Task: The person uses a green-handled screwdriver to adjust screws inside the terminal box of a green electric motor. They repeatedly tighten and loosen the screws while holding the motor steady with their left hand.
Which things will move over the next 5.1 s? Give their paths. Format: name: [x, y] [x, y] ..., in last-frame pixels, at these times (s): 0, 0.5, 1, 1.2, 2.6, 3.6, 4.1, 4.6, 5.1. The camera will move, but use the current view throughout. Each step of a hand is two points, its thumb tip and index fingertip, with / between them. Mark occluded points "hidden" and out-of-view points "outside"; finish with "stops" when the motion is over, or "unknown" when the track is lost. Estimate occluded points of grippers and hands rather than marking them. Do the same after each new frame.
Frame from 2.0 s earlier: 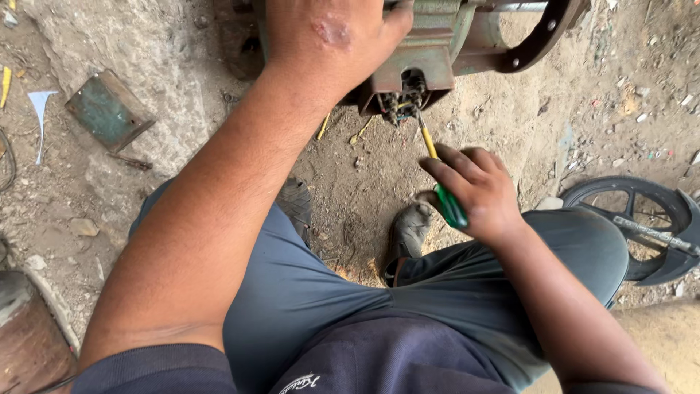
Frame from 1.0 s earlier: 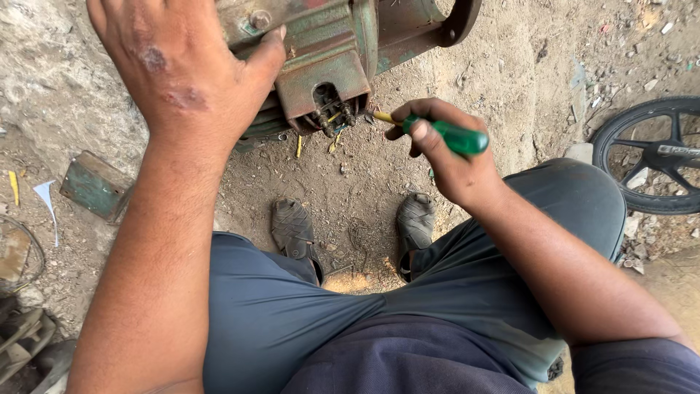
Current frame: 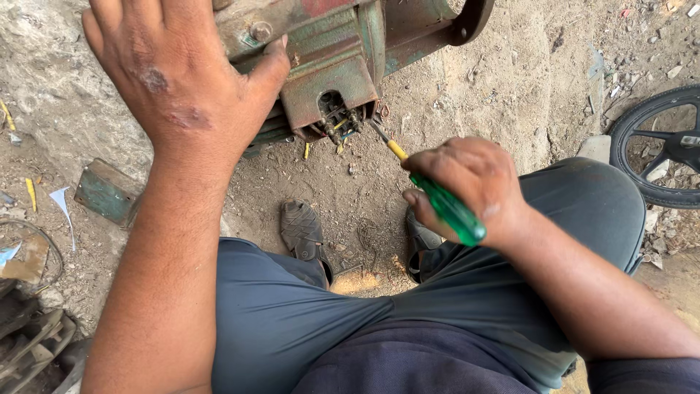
green-handled screwdriver: [424, 184] [450, 145] [399, 166] [430, 160] [431, 128] [431, 152] [396, 178] [397, 169] [400, 164]
left hand: [257, 58]/outside [259, 62]/outside [256, 62]/outside [262, 69]/outside [336, 143]/[296, 54] [332, 155]/[289, 76] [332, 146]/[292, 68] [334, 146]/[290, 75] [329, 148]/[290, 82]
right hand: [410, 187]/[410, 164] [425, 144]/[419, 133] [387, 174]/[387, 142] [408, 167]/[410, 143] [411, 131]/[402, 117] [409, 166]/[409, 156] [386, 181]/[389, 149] [385, 178]/[390, 143] [380, 165]/[386, 138]

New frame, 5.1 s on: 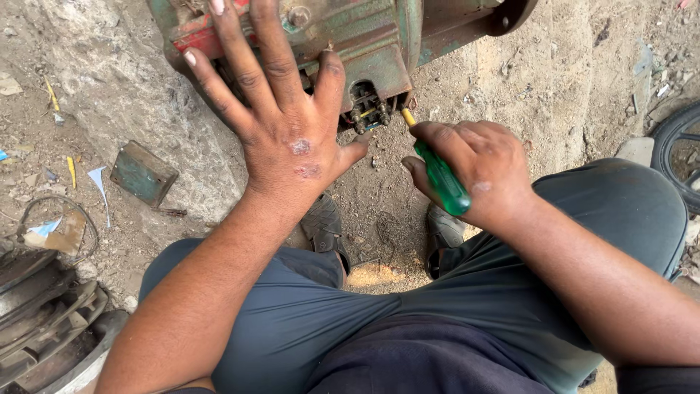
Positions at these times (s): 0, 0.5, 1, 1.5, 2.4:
green-handled screwdriver: [429, 159] [450, 144] [444, 186] [420, 168] [428, 156]
green electric motor: [339, 33] [345, 34] [347, 32] [341, 32] [333, 7]
left hand: [356, 140]/[321, 71] [363, 134]/[321, 68] [356, 133]/[316, 71] [358, 137]/[318, 75] [347, 120]/[304, 59]
right hand: [408, 159]/[415, 131] [432, 154]/[434, 130] [431, 179]/[434, 163] [417, 172]/[416, 152] [414, 150]/[412, 133]

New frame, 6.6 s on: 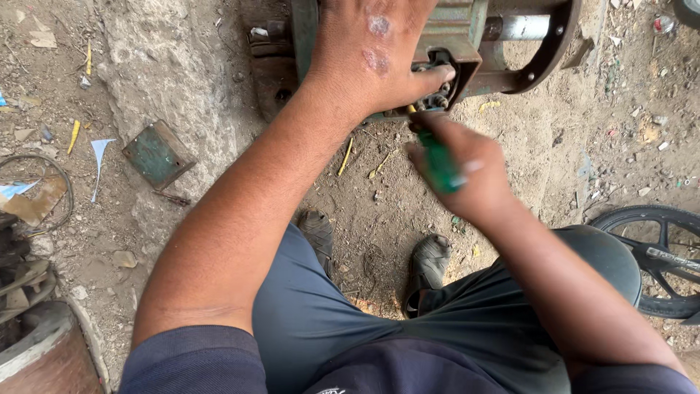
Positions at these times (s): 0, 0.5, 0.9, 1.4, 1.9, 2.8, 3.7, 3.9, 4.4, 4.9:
green-handled screwdriver: [429, 142] [443, 171] [461, 171] [415, 202] [447, 186] [450, 186] [432, 188] [426, 177] [458, 166] [428, 189]
right hand: [409, 150]/[418, 116] [429, 175]/[433, 147] [435, 175]/[436, 151] [401, 202]/[405, 181] [426, 186]/[427, 171] [421, 184]/[422, 171] [417, 195]/[426, 173] [402, 187]/[423, 163] [438, 165]/[442, 159] [406, 192]/[421, 174]

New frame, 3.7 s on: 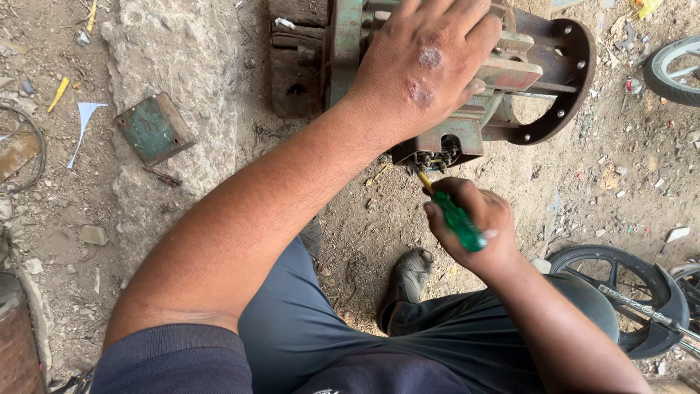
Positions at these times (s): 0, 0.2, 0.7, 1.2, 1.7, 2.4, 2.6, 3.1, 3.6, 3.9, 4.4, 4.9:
green-handled screwdriver: [444, 204] [440, 191] [474, 186] [441, 203] [404, 211] [444, 209] [405, 207] [420, 201] [440, 195] [442, 202] [480, 187] [441, 188]
green electric motor: [443, 68] [442, 72] [439, 75] [439, 73] [435, 74] [432, 70] [432, 71] [430, 68] stops
left hand: [469, 78]/[481, 31] [463, 62]/[480, 33] [464, 55]/[483, 20] [462, 57]/[484, 25] [469, 39]/[481, 23] [471, 44]/[479, 22] [483, 42]/[487, 20] [484, 43]/[480, 19] [484, 43]/[488, 12] [487, 37]/[487, 11] [489, 37]/[491, 7] [483, 34]/[488, 5]
right hand: [428, 208]/[441, 187] [414, 198]/[439, 178] [455, 182]/[458, 177] [418, 203]/[436, 188] [398, 203]/[403, 188] [428, 205]/[440, 199] [398, 200]/[408, 183] [410, 198]/[418, 188] [420, 189]/[436, 171] [419, 199]/[435, 187] [463, 174]/[465, 169] [418, 182]/[435, 172]

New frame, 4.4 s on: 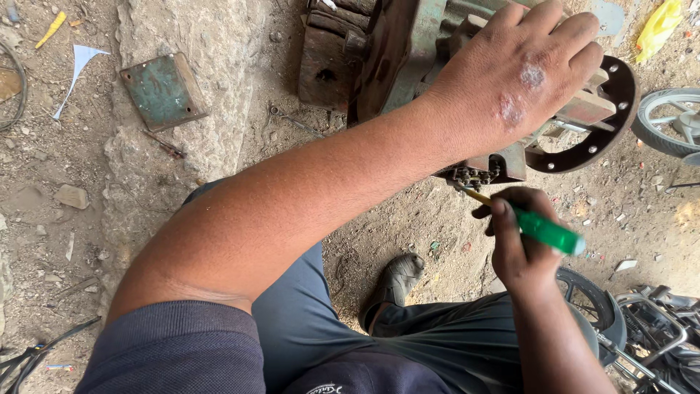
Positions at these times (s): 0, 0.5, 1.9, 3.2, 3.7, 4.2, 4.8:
green-handled screwdriver: [514, 216] [470, 208] [501, 224] [469, 212] [621, 208] [579, 149] [616, 144]
green electric motor: [490, 83] [488, 83] [496, 88] [497, 81] [501, 68] [505, 53] [510, 33]
left hand: [558, 69]/[571, 40] [553, 65]/[569, 37] [540, 67]/[558, 53] [529, 73]/[563, 44] [557, 41]/[563, 19] unknown
right hand: [499, 200]/[500, 194] [448, 199]/[466, 191] [482, 208]/[482, 196] [456, 210]/[463, 193] [604, 197]/[578, 195] [557, 140]/[554, 138] [609, 146]/[616, 132]

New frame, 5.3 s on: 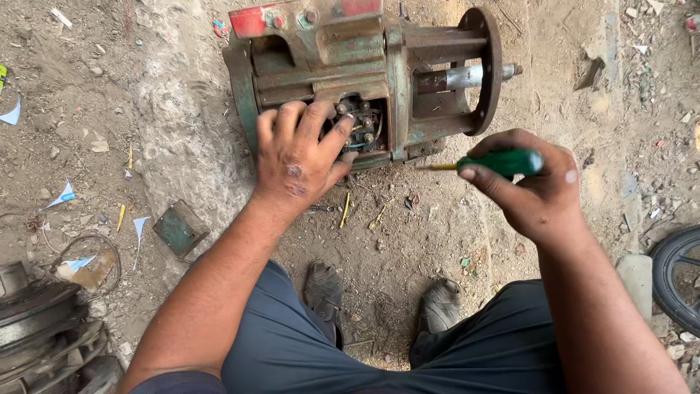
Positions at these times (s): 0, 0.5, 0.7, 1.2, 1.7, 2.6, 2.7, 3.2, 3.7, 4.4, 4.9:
green-handled screwdriver: [479, 165] [441, 183] [443, 175] [438, 161] [439, 152] [475, 158] [488, 155] [484, 137] [438, 192] [452, 178] [449, 179]
left hand: [348, 163]/[348, 123] [362, 162]/[357, 124] [357, 148]/[355, 121] [372, 150]/[334, 116] [324, 146]/[312, 129] [349, 166]/[357, 151] [365, 171]/[367, 155] [401, 175]/[390, 177] [314, 132]/[354, 114] [309, 115]/[348, 87] [305, 112]/[346, 91]
right hand: [466, 175]/[475, 159] [446, 204]/[446, 179] [445, 194]/[448, 170] [439, 179]/[444, 156] [436, 167]/[443, 146] [496, 164]/[499, 155] [509, 154]/[508, 149] [494, 126]/[485, 126] [445, 212]/[456, 184] [445, 186]/[450, 173] [454, 188]/[463, 173]

